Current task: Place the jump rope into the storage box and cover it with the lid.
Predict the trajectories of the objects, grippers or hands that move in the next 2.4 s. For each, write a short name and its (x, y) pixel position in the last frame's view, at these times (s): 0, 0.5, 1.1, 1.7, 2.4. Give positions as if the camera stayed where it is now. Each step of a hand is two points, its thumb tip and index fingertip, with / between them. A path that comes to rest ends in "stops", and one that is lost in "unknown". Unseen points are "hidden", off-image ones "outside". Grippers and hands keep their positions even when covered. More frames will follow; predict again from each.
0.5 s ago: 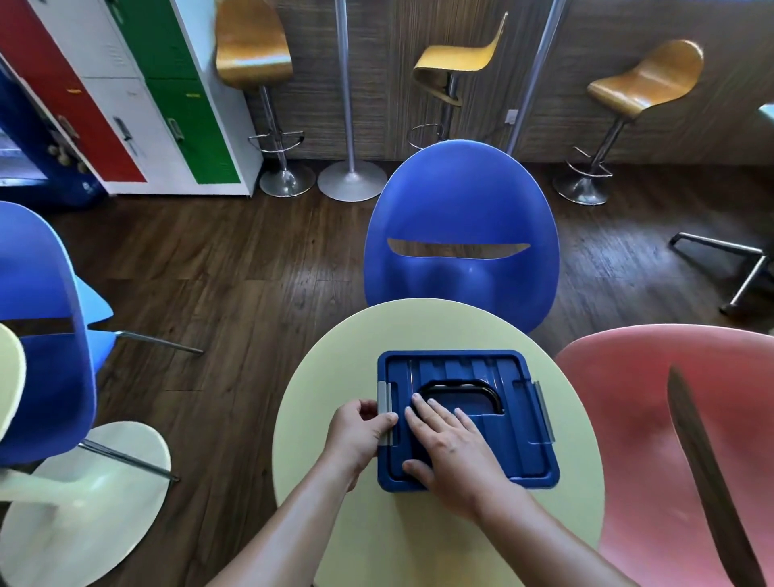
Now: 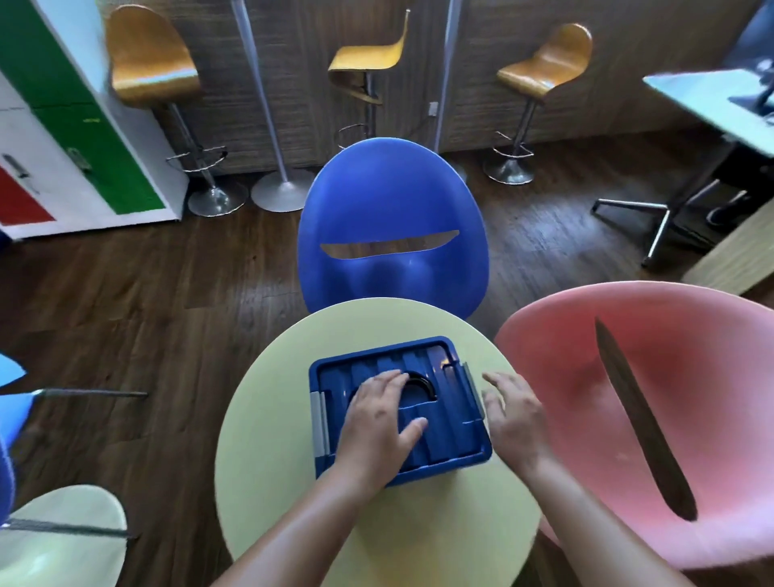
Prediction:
blue storage box with lid: (399, 411) (404, 410) (402, 410) (380, 405) (380, 408)
left hand: (428, 415)/(408, 367) (459, 423)/(437, 364) (360, 407)/(344, 371) (313, 420)/(303, 384) (300, 414)/(295, 390)
right hand: (487, 392)/(480, 383) (467, 395)/(466, 398) (460, 404)/(470, 377) (434, 411)/(462, 379) (455, 415)/(472, 394)

